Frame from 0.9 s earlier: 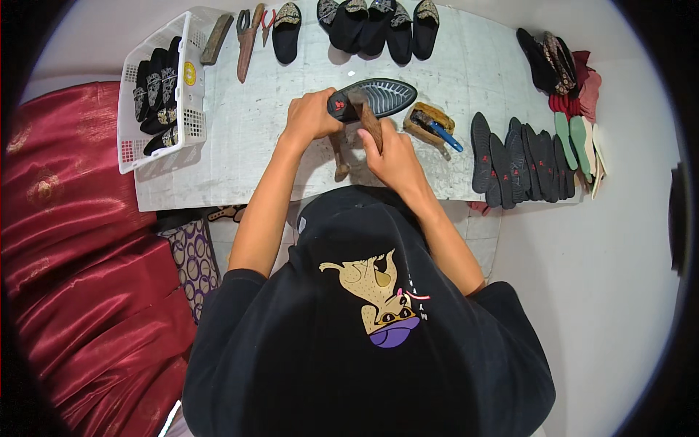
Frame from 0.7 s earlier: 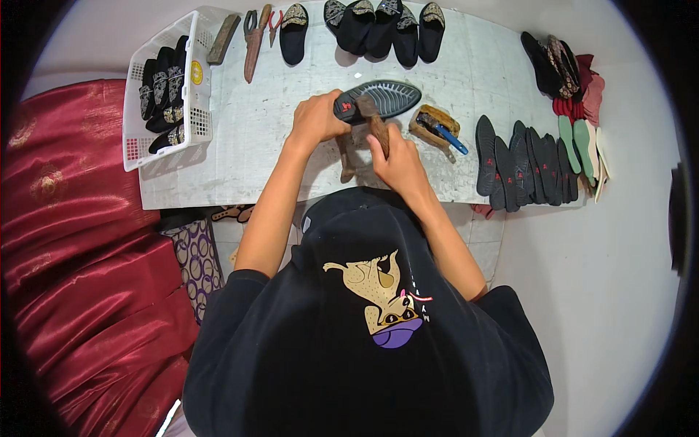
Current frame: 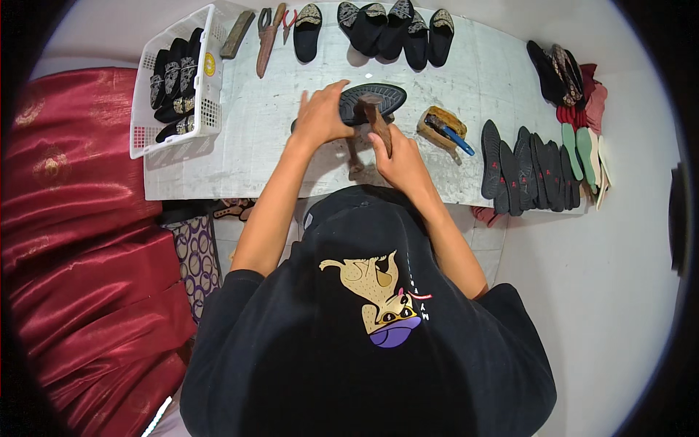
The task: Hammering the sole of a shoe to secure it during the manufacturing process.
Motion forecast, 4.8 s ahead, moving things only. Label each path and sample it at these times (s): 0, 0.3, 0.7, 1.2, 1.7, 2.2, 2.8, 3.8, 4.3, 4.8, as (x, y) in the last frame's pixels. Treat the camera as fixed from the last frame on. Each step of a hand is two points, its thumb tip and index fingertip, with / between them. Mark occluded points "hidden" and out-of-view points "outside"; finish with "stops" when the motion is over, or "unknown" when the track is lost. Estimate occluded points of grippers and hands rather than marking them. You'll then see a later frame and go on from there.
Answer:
black shoe with ribbed sole: (349, 107) (352, 106) (354, 107) (351, 108) (352, 108) (341, 111) (338, 113) stops
hammer with wooden handle: (379, 125) (380, 121) (382, 116) (383, 135) (388, 116) (374, 134) (379, 117) (379, 109) (401, 113) (413, 117)
left hand: (352, 125)/(346, 84) (361, 121)/(351, 92) (362, 121)/(348, 91) (368, 121)/(348, 95) (370, 120)/(347, 96) (357, 126)/(336, 101) (369, 122)/(362, 88) (371, 120)/(357, 93) stops
right hand: (370, 136)/(383, 141) (371, 128)/(383, 131) (370, 124)/(382, 126) (376, 147)/(391, 149) (375, 126)/(388, 130) (368, 149)/(384, 151) (370, 126)/(386, 132) (371, 122)/(384, 127) (389, 121)/(397, 125) (398, 126)/(408, 131)

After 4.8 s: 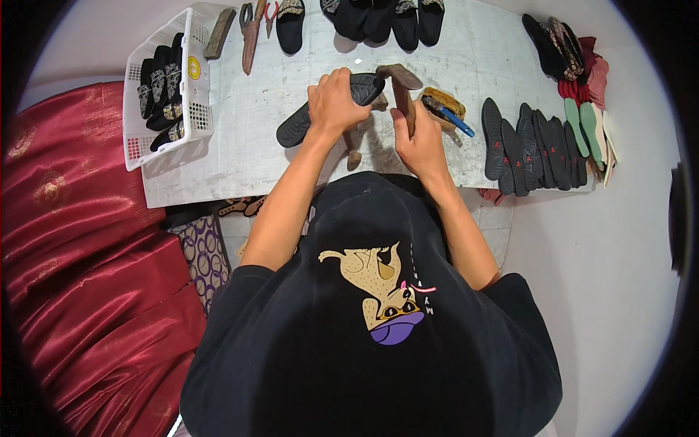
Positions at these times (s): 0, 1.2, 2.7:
hammer with wooden handle: (403, 103) (424, 134) (406, 147)
left hand: (364, 103)/(348, 80) (368, 102)/(355, 65) (294, 152)/(286, 128)
right hand: (390, 112)/(401, 116) (417, 147)/(426, 138) (369, 110)/(364, 82)

